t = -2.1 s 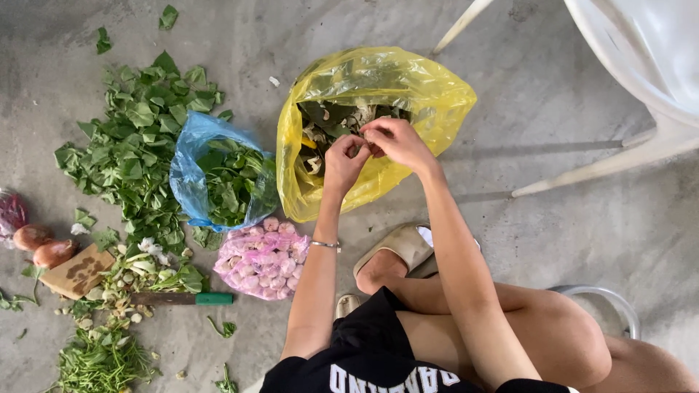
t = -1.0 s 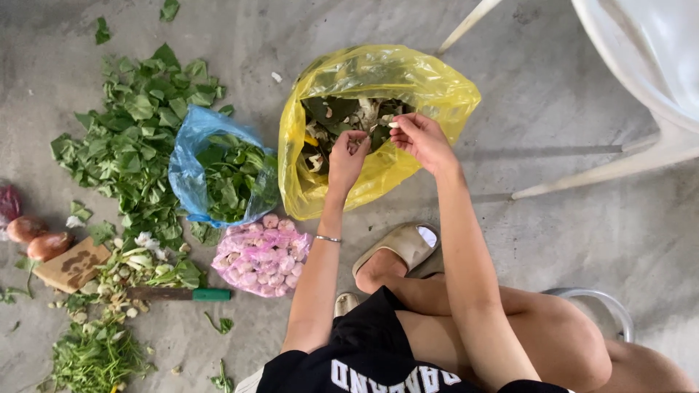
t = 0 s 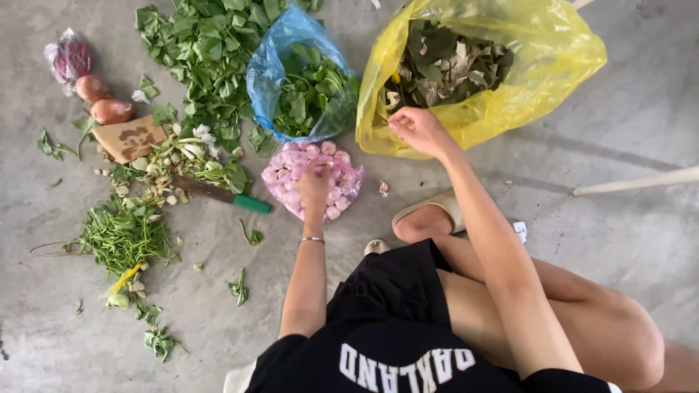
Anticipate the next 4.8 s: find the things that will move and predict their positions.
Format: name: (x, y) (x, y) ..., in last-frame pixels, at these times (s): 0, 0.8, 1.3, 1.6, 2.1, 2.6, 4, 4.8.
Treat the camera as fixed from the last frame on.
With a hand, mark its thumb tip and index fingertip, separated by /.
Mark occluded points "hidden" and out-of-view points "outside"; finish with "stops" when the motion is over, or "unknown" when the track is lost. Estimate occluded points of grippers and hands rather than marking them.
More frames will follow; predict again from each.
small garlic clove: hidden (368, 145) (417, 96) (441, 88) (449, 89) (448, 93) (461, 96) (458, 101)
left hand: (329, 168)/(324, 166) (354, 144)/(368, 138) (399, 99)/(416, 88) (434, 94)/(440, 85) (434, 93)/(439, 89) (441, 99)/(440, 94) (440, 105)/(440, 114) (458, 105)/(455, 98)
right hand: (391, 127)/(390, 124) (384, 143)/(381, 138) (422, 107)/(423, 101) (448, 94)/(445, 89) (456, 94)/(453, 81) (453, 102)/(453, 90) (463, 102)/(462, 92) (469, 100)/(465, 99)

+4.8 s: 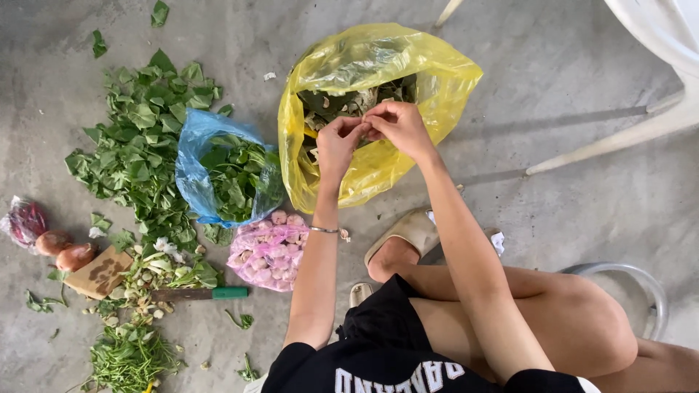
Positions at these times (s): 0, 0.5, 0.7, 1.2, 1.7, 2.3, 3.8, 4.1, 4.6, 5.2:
left hand: (365, 123)/(362, 119) (369, 125)/(368, 124) (370, 124)/(369, 124) (363, 120)/(368, 119) (346, 118)/(353, 112) (353, 121)/(357, 117) (358, 124)/(365, 119) (356, 128)/(363, 126) (354, 124)/(360, 116) (352, 123)/(361, 120)
right hand: (371, 116)/(368, 116) (373, 117)/(371, 120) (375, 116)/(373, 119) (370, 115)/(370, 117) (377, 113)/(376, 106) (366, 121)/(367, 116) (374, 113)/(374, 119) (387, 109)/(390, 109) (372, 123)/(371, 115) (368, 128)/(367, 120)

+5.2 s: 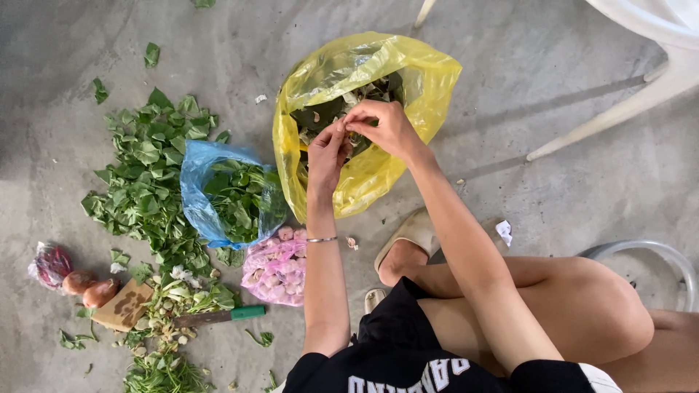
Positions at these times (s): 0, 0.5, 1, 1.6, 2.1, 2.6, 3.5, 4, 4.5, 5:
small garlic clove: (342, 122) (344, 129) (342, 126) (342, 123) (344, 122) (344, 121) (337, 121) (341, 137) (345, 125) (350, 125)
left hand: (338, 127)/(346, 122) (337, 130)/(346, 129) (337, 129)/(344, 130) (335, 125)/(338, 123) (342, 127)/(342, 123) (338, 125)/(342, 118) (330, 127)/(333, 117) stops
right hand: (350, 128)/(348, 121) (348, 134)/(352, 129) (348, 133)/(350, 127) (348, 126)/(347, 119) (352, 125)/(353, 119) (351, 124)/(353, 119) (363, 115)/(358, 104) (347, 141)/(345, 133) (349, 128)/(350, 122) (359, 110)/(359, 111)

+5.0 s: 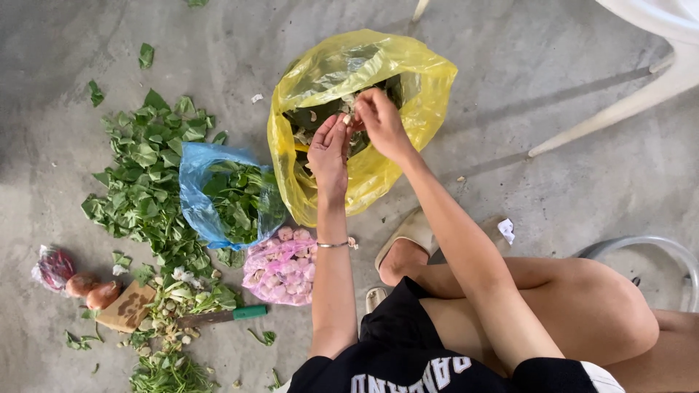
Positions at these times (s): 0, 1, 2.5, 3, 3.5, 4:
yellow plastic bag of scraps: (356, 120) (356, 120) (356, 120) (346, 87) (338, 82) (285, 128)
small garlic clove: (347, 119) (348, 114) (297, 229) hidden hidden hidden
left hand: (337, 125)/(335, 114) (346, 125)/(340, 114) (310, 222)/(307, 219) (311, 223)/(308, 219) (306, 211)/(306, 211) (286, 155)/(263, 143)
right hand: (357, 104)/(357, 104) (351, 118)/(351, 113) (325, 164)/(327, 163) (341, 181)/(333, 179) (339, 185)/(338, 178) (286, 154)/(283, 144)

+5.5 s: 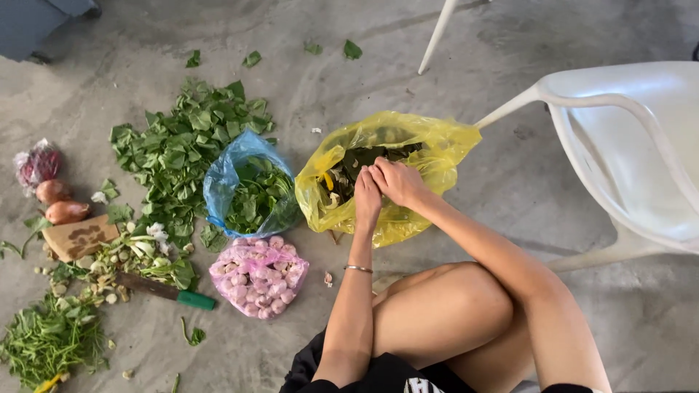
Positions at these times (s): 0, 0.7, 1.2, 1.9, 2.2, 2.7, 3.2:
small garlic clove: (368, 168) (358, 172) (357, 167) (354, 173) (365, 175) (366, 175) hidden
left hand: (364, 168)/(377, 173) (359, 171)/(367, 178) (354, 166)/(361, 166) (350, 171)/(353, 170) (358, 174)/(362, 171) (356, 171)/(360, 170) (251, 198)/(255, 198)
right hand: (372, 170)/(379, 170) (361, 164)/(363, 173) (360, 162)/(358, 174) (377, 179)/(377, 168) (377, 161)/(373, 164) (384, 167)/(382, 170) (404, 172)/(403, 171)

